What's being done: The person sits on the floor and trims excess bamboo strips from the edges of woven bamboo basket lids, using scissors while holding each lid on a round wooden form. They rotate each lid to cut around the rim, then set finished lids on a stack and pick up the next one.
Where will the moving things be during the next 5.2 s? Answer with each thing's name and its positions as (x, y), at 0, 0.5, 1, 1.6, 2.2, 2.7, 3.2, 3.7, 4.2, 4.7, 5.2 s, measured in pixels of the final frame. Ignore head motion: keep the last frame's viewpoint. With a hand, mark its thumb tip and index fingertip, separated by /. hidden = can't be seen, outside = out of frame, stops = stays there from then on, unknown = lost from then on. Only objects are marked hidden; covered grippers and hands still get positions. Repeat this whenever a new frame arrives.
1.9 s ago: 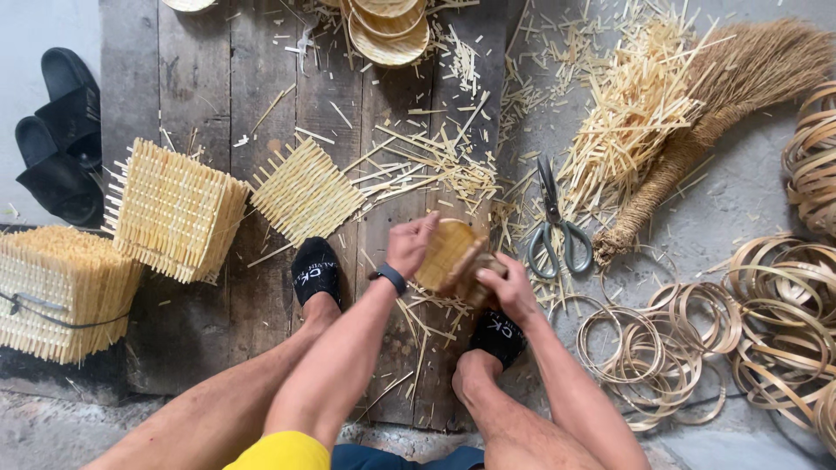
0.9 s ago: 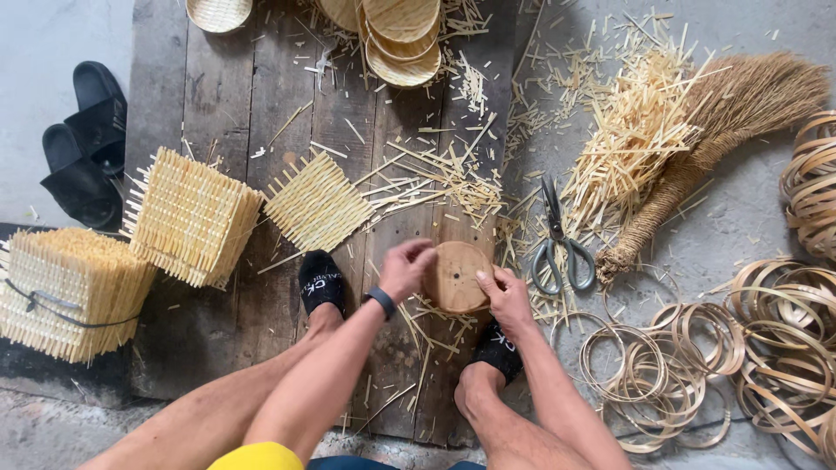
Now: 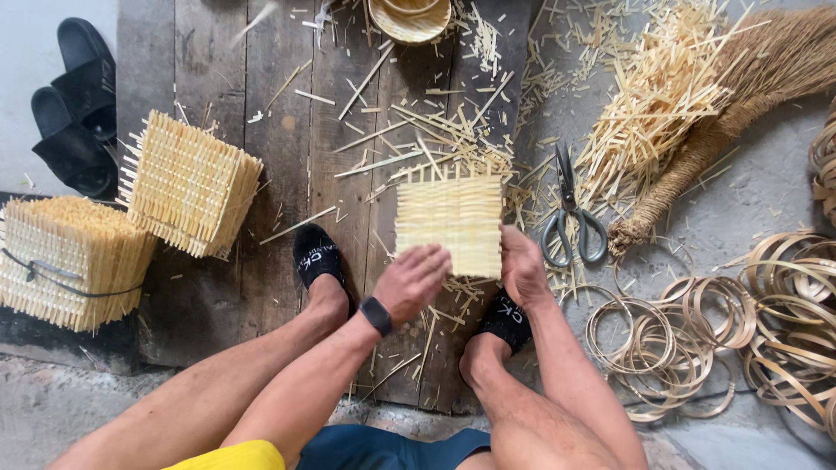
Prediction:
thin bamboo ring: (653, 269) (653, 269) (653, 269) (677, 264) (576, 251) (489, 268) (466, 236) (454, 231) stops
left hand: (442, 274)/(450, 258) (421, 231)/(412, 225) (389, 230)/(367, 214) (392, 209)/(385, 192) (502, 176)/(527, 184) (472, 179)/(465, 195) (437, 167)/(438, 191) (422, 214)/(421, 212) (421, 212)/(418, 203) (426, 211)/(420, 203) (428, 216)/(424, 208)
right hand: (502, 236)/(490, 236) (484, 249)/(486, 245) (597, 250)/(609, 246) (711, 255)/(719, 260) (665, 187)/(616, 203) (562, 183)/(574, 229) (531, 209)/(522, 206) (497, 221)/(502, 214) (493, 220)/(498, 214) (494, 219)/(499, 210) (494, 228)/(500, 221)

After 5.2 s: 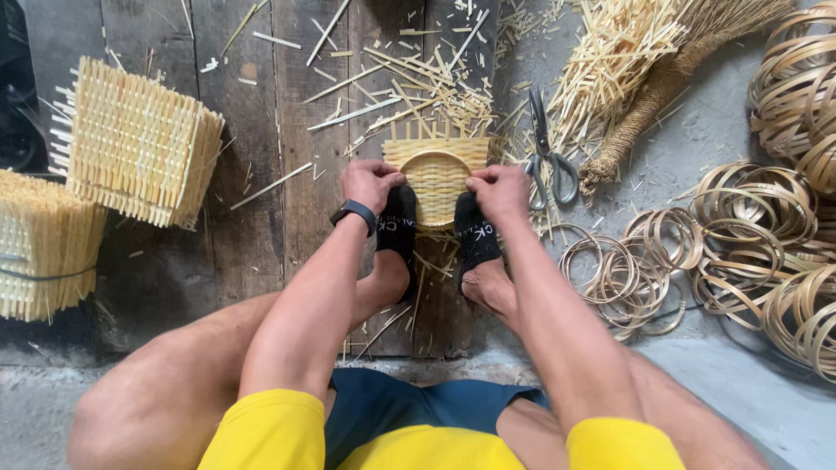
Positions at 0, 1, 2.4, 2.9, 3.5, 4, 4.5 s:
round wooden form with block handle: hidden hidden hidden (429, 162) (432, 178) (427, 186) (445, 184)
woven bamboo lid mat: (436, 183) (446, 184) (436, 185) (445, 178) (452, 160) (444, 171) (465, 167)
large metal scissors: (545, 154) (545, 154) (545, 154) (545, 154) (548, 165) (523, 194) (530, 182)
left hand: (403, 173)/(398, 165) (442, 157)/(442, 149) (416, 153)/(405, 142) (416, 204)/(428, 191) (443, 207)/(446, 171) (442, 212)/(425, 168) (456, 209)/(444, 167)
right hand: (468, 181)/(474, 174) (431, 225)/(428, 235) (488, 111)/(486, 113) (539, 192)/(546, 182) (520, 221)/(523, 199) (496, 225)/(518, 225) (517, 206)/(534, 205)

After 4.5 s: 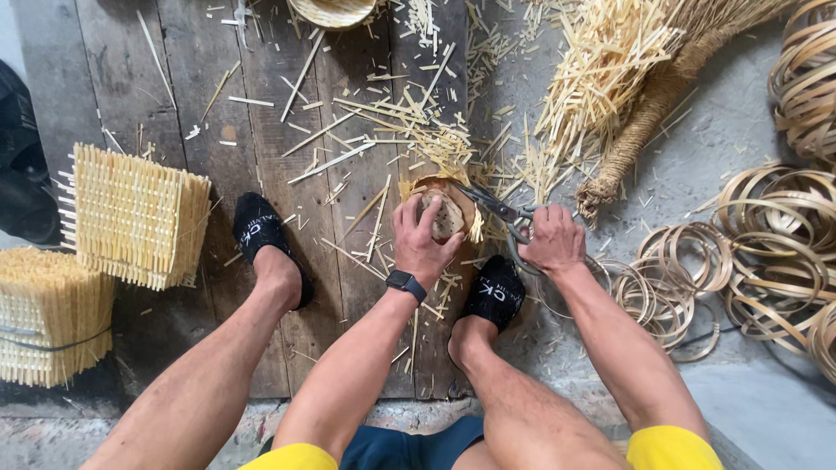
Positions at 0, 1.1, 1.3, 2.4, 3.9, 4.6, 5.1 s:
round wooden form with block handle: (440, 213) (439, 215) (439, 215) (436, 221) (434, 225) (433, 229) (436, 246)
woven bamboo lid mat: (440, 209) (439, 211) (439, 211) (437, 218) (436, 221) stops
large metal scissors: (511, 218) (508, 211) (508, 209) (498, 208) (486, 209) (508, 204) (543, 179)
left hand: (455, 237)/(437, 197) (434, 236)/(435, 193) (436, 239)/(437, 195) (449, 243)/(446, 199) (434, 252)/(443, 210) (425, 256)/(447, 226) (438, 206)/(440, 197)
right hand: (523, 225)/(541, 222) (526, 220)/(536, 212) (528, 218)/(537, 210) (509, 224)/(531, 210) (498, 225)/(525, 210) (515, 223)/(539, 224) (462, 230)/(464, 219)

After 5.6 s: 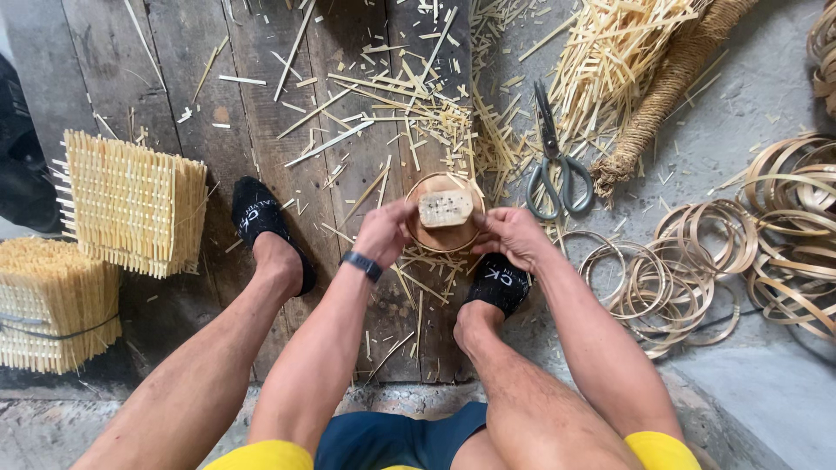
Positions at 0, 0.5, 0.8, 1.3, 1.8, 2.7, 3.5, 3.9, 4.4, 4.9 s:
round wooden form with block handle: (445, 213) (442, 211) (441, 211) (446, 213) (468, 210) (452, 206) (428, 210) (426, 206) hidden hidden
woven bamboo lid mat: (445, 213) (440, 214) (438, 214) (442, 199) (445, 191) outside stops
woven bamboo lid mat: hidden hidden hidden hidden hidden hidden hidden (174, 154) (422, 216) (418, 217)
square woven bamboo mat: hidden hidden hidden hidden hidden (133, 205) (133, 195) (162, 157) (422, 216) (417, 218)
left hand: (411, 201)/(419, 197) (418, 218)/(423, 210) (414, 215)/(416, 208) (426, 197)/(426, 185) (434, 170)/(441, 174) (434, 185)/(443, 192) (177, 198)/(168, 199) (224, 185)/(205, 169) (399, 278)/(414, 252) (371, 210)/(378, 210)
right hand: (477, 217)/(474, 223) (469, 218)/(466, 227) (464, 226)/(461, 230) (438, 233)/(464, 218) (458, 221)/(476, 218) (490, 209)/(467, 197) (458, 221)/(453, 219) (477, 215)/(466, 216) (466, 206)/(460, 205) (454, 209)/(457, 198)

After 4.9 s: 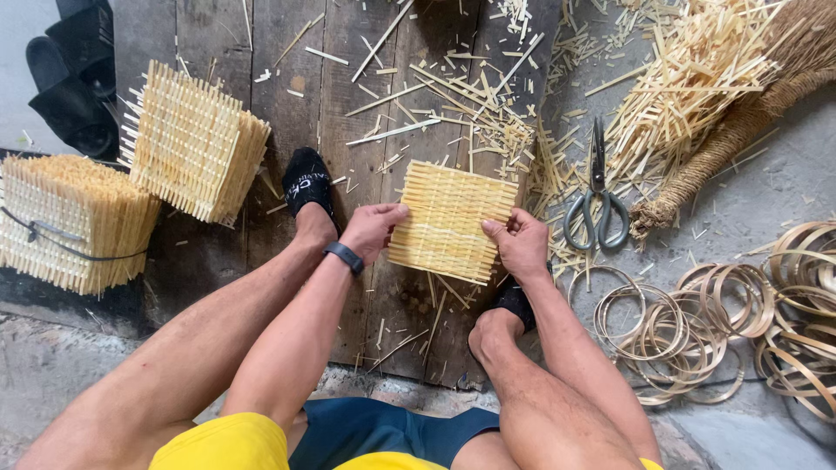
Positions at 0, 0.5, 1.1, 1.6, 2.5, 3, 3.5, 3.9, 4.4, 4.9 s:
woven bamboo lid mat: (453, 222) (472, 210) (451, 221) (425, 218) (448, 226) stops
square woven bamboo mat: (453, 222) (346, 119) (333, 111) stops
thin bamboo ring: (605, 303) (605, 303) (605, 303) (605, 303) (567, 230) (496, 262) (501, 230) (478, 208) (469, 197) (456, 210)
left hand: (407, 206)/(412, 208) (301, 135)/(306, 133) (415, 216)/(409, 209) (389, 215)/(377, 196) (539, 198)/(555, 194) (480, 138)/(468, 201) (461, 141)/(467, 181) (450, 138)/(452, 169) (432, 141)/(425, 165) (420, 196)/(417, 190)
right hand: (485, 223)/(489, 213) (513, 219)/(513, 208) (481, 220)/(485, 212) (525, 219)/(536, 212) (586, 224)/(595, 195) (473, 212)/(482, 204) (475, 183)/(488, 152) (542, 161)/(529, 192) (535, 175)/(512, 190) (491, 207)/(500, 201)

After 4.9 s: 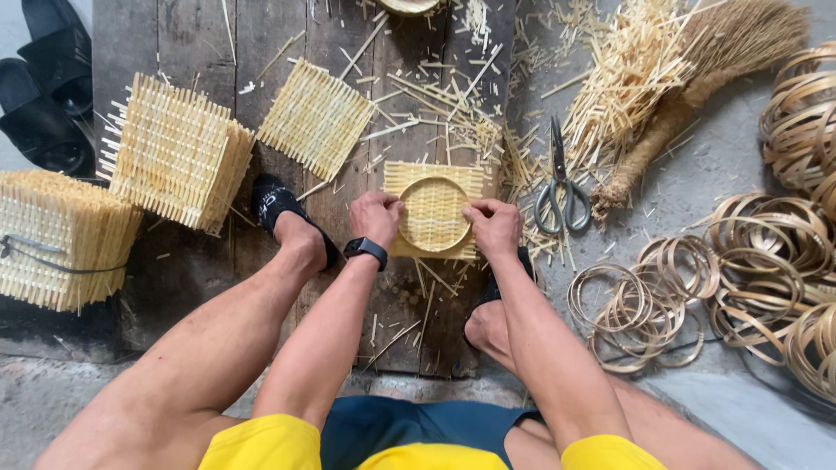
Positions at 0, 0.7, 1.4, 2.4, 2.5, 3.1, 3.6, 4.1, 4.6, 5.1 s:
round wooden form with block handle: hidden hidden hidden hidden hidden (438, 165) (423, 207) (444, 206) (447, 201) (452, 204)
large metal scissors: (560, 181) (560, 181) (560, 181) (560, 181) (560, 181) (560, 181) (548, 187) (526, 227) (517, 232) (514, 220)
woven bamboo lid mat: (435, 210) (435, 210) (435, 210) (445, 209) (446, 209) (463, 177) (441, 190) (462, 182) stops
thin bamboo ring: (434, 214) (432, 207) (436, 213) (442, 228) (442, 231) hidden hidden hidden hidden hidden
left hand: (399, 202)/(395, 197) (402, 195)/(396, 189) (404, 204)/(397, 196) (452, 180)/(443, 182) (452, 181)/(444, 185) (440, 187)/(442, 174) (445, 225)/(406, 182) (452, 229)/(451, 181) (456, 225)/(440, 185) (450, 230)/(455, 190)
right hand: (466, 208)/(473, 203) (464, 201)/(469, 197) (467, 200)/(472, 200) (470, 203)/(472, 215) (466, 203)/(469, 221) (613, 170)/(635, 175) (535, 226)/(561, 208) (508, 250)/(522, 258) (499, 251)/(510, 267) (534, 237)/(541, 233)

